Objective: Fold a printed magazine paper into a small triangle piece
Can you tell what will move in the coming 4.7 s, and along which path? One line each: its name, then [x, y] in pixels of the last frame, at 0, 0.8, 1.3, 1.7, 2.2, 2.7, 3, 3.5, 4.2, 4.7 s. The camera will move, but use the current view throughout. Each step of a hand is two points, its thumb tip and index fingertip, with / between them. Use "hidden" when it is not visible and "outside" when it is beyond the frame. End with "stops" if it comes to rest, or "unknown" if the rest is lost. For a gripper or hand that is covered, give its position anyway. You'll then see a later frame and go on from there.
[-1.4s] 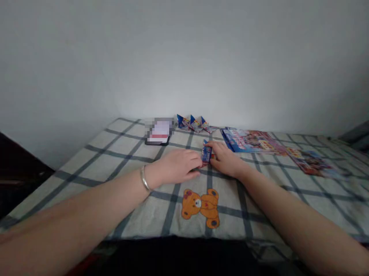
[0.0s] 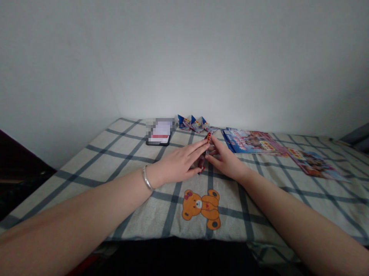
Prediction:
folded printed magazine paper: [205, 153] [203, 153] [204, 152] [202, 155] [200, 157] [199, 161] stops
left hand: [201, 170]/[210, 145] [204, 161]/[200, 129] [201, 158]/[205, 135] [194, 153]/[203, 139] [190, 153]/[204, 144] [190, 157]/[203, 155] [189, 158]/[203, 161] [185, 159]/[203, 166] [193, 166]/[205, 162] [202, 173]/[203, 154]
right hand: [206, 158]/[206, 132] [204, 156]/[203, 135] [207, 155]/[201, 135] [211, 154]/[200, 140] [212, 155]/[199, 147] [212, 158]/[202, 155] [211, 160]/[202, 157] [211, 161]/[202, 158] [210, 162]/[202, 153] [208, 163]/[203, 154]

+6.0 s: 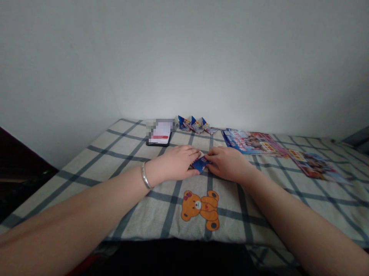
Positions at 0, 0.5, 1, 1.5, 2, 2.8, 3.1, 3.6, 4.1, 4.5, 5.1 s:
left hand: [200, 173]/[201, 156] [189, 165]/[189, 167] [191, 165]/[191, 166] [195, 167]/[196, 161] [193, 165]/[199, 162] [196, 158]/[190, 160] [193, 158]/[189, 160] [194, 159]/[188, 160] [195, 160]/[189, 163] [200, 163]/[192, 167] [199, 163]/[196, 161]
right hand: [207, 165]/[207, 162] [208, 165]/[212, 164] [208, 163]/[215, 164] [207, 166]/[205, 161] [207, 167]/[204, 162] [208, 157]/[209, 161] [209, 158]/[210, 161] [207, 157]/[209, 160] [208, 160]/[212, 165] [208, 158]/[210, 162] [207, 157]/[210, 160]

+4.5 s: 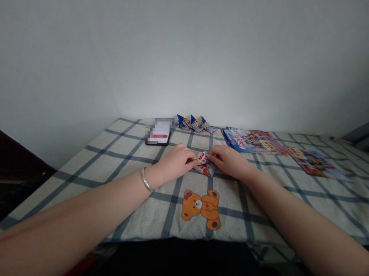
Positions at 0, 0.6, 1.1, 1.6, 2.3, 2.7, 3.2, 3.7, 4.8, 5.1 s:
left hand: [200, 162]/[192, 166] [199, 162]/[196, 160] [199, 161]/[201, 159] [200, 162]/[202, 160] [199, 160]/[202, 157] [198, 157]/[201, 154] [197, 158]/[201, 157] [197, 160]/[204, 157] [192, 162]/[193, 162] [195, 168]/[201, 159]
right hand: [208, 157]/[210, 161] [207, 155]/[210, 159] [206, 156]/[210, 158] [207, 157]/[208, 156] [206, 161]/[203, 152] [205, 160]/[201, 152] [205, 159]/[200, 152] [208, 156]/[204, 150] stops

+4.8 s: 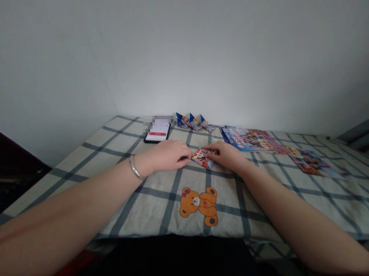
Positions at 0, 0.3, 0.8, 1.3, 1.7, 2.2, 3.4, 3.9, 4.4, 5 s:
folded printed magazine paper: [202, 158] [204, 158] [203, 156] [203, 157] [204, 157] [204, 156] [201, 160] [201, 148] [206, 156] [201, 157]
left hand: [190, 160]/[191, 160] [193, 166]/[200, 157] [196, 170]/[202, 155] [199, 174]/[201, 157] [200, 173]/[201, 156] [199, 173]/[202, 155] [195, 158]/[196, 152] [192, 146]/[190, 144] [196, 160]/[202, 158] [194, 157]/[196, 160]
right hand: [207, 154]/[203, 148] [206, 155]/[203, 149] [204, 154]/[202, 149] [210, 156]/[203, 157] [215, 154]/[210, 156] [219, 153]/[213, 155] [207, 154]/[203, 147] [207, 157]/[204, 151] [212, 155]/[209, 155] [213, 159]/[202, 156]

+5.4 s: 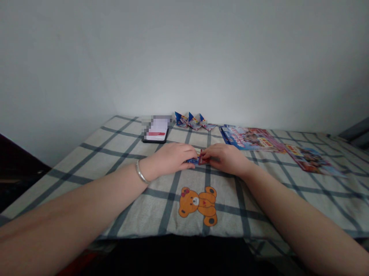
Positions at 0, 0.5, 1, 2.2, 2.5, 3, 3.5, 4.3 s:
left hand: [195, 167]/[196, 160] [193, 163]/[193, 159] [192, 158]/[187, 160] [194, 155]/[195, 154] [196, 155]/[196, 153] [196, 155]/[199, 149] [196, 157]/[200, 154] [199, 161]/[200, 157]
right hand: [210, 161]/[202, 161] [206, 163]/[201, 162] [209, 157]/[210, 160] [204, 155]/[201, 152] [204, 154]/[200, 151] [204, 154]/[201, 150] [204, 153]/[206, 155] [204, 151]/[206, 152]

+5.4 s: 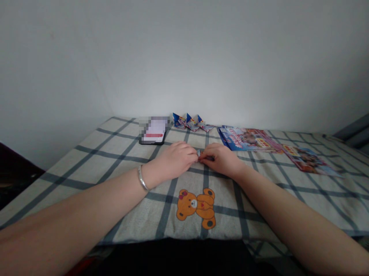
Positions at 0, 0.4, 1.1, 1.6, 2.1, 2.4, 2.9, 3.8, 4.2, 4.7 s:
left hand: [194, 162]/[195, 162] [191, 170]/[189, 164] [194, 168]/[197, 163] [195, 168]/[194, 162] [194, 168]/[195, 163] [194, 168]/[194, 163] [196, 168]/[202, 157] stops
right hand: [201, 160]/[199, 162] [201, 160]/[199, 162] [202, 159]/[198, 160] [204, 160]/[201, 160] [206, 157]/[207, 159] [208, 157]/[207, 158] unknown

